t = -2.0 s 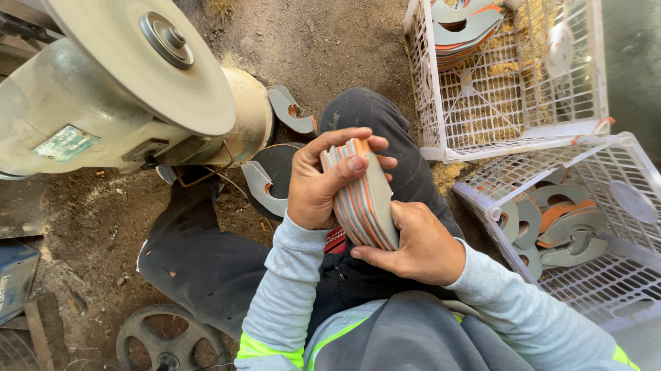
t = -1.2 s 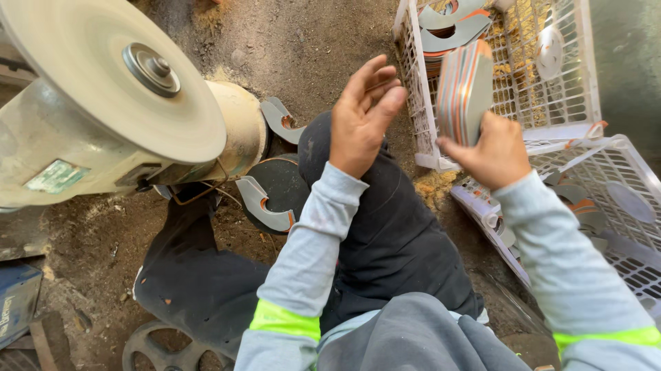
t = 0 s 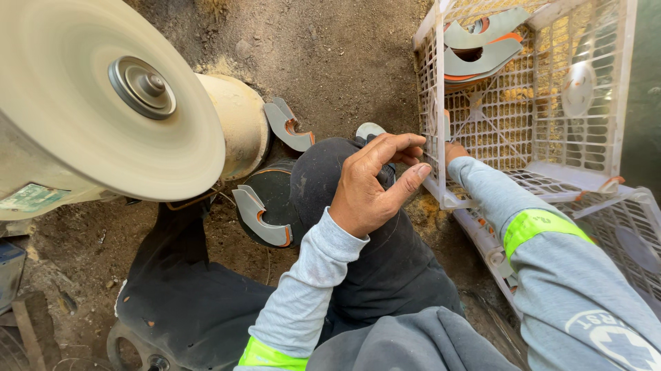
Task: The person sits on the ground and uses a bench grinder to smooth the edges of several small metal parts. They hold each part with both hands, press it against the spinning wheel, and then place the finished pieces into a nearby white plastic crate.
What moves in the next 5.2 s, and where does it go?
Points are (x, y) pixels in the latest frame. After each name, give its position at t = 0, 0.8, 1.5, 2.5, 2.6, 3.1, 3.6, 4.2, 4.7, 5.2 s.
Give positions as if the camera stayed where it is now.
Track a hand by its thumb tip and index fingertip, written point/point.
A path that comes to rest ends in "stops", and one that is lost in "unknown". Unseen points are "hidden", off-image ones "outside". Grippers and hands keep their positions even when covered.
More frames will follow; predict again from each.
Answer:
grey curved metal plate: (255, 220) (255, 220) (262, 156) (207, 132) (206, 130) (220, 147) (199, 120) (240, 154) (199, 117) (233, 141)
left hand: (426, 170)/(419, 141) (233, 152)/(240, 150) (228, 140)/(229, 140) (256, 162)/(264, 153) (253, 159)/(261, 150) (273, 181)/(274, 165) (259, 158)/(265, 145) (282, 186)/(267, 167) (252, 152)/(260, 146) (280, 181)/(264, 157)
right hand: (430, 158)/(435, 148) (325, 178)/(326, 168) (281, 180)/(279, 168) (248, 130)/(224, 105) (248, 127)/(221, 102) (267, 140)/(243, 125) (240, 116)/(219, 92) (275, 142)/(259, 138) (247, 114)/(222, 86) (277, 132)/(257, 126)

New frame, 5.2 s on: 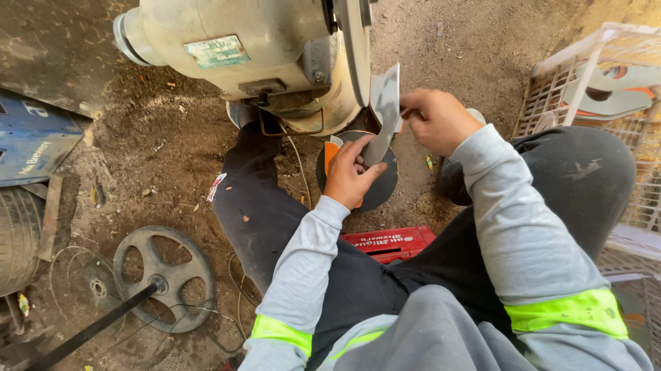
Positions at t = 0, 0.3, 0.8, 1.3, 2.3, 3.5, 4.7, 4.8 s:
grey curved metal plate: (385, 115) (375, 83) (373, 104) (376, 83) (375, 79) (395, 122) (376, 101) (374, 102)
left hand: (385, 169)/(373, 139) (387, 137)/(386, 123) (383, 161)/(384, 153) (386, 135)/(388, 123) (380, 129)/(384, 120) (400, 167)/(385, 142) (376, 138)/(385, 125) (375, 137)/(385, 125)
right hand: (412, 120)/(389, 107) (391, 91)/(378, 56) (389, 122)/(372, 88) (392, 92)/(378, 61) (392, 91)/(377, 57) (415, 89)/(404, 87) (400, 94)/(376, 73) (396, 94)/(371, 69)

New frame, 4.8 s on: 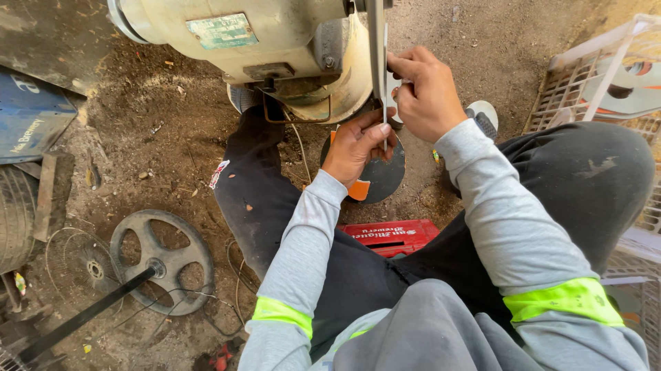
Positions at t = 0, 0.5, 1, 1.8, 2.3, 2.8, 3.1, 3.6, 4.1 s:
grey curved metal plate: (385, 90) (389, 119) (385, 96) (383, 87) (396, 134) (414, 109) (395, 97) (388, 112) (382, 154)
left hand: (385, 127)/(395, 115) (390, 164)/(376, 134) (383, 137)/(394, 121) (380, 128)/(392, 113) (370, 165)/(363, 128) (418, 166)/(387, 129) (406, 148)/(398, 123) (401, 165)/(392, 137) (354, 144)/(326, 124)
right hand: (409, 81)/(384, 54) (425, 112)/(400, 112) (409, 92)/(384, 69) (407, 83)/(385, 50) (417, 112)/(399, 109) (418, 119)/(429, 105) (405, 96)/(396, 80) (407, 118)/(394, 96) (388, 148)/(387, 134)

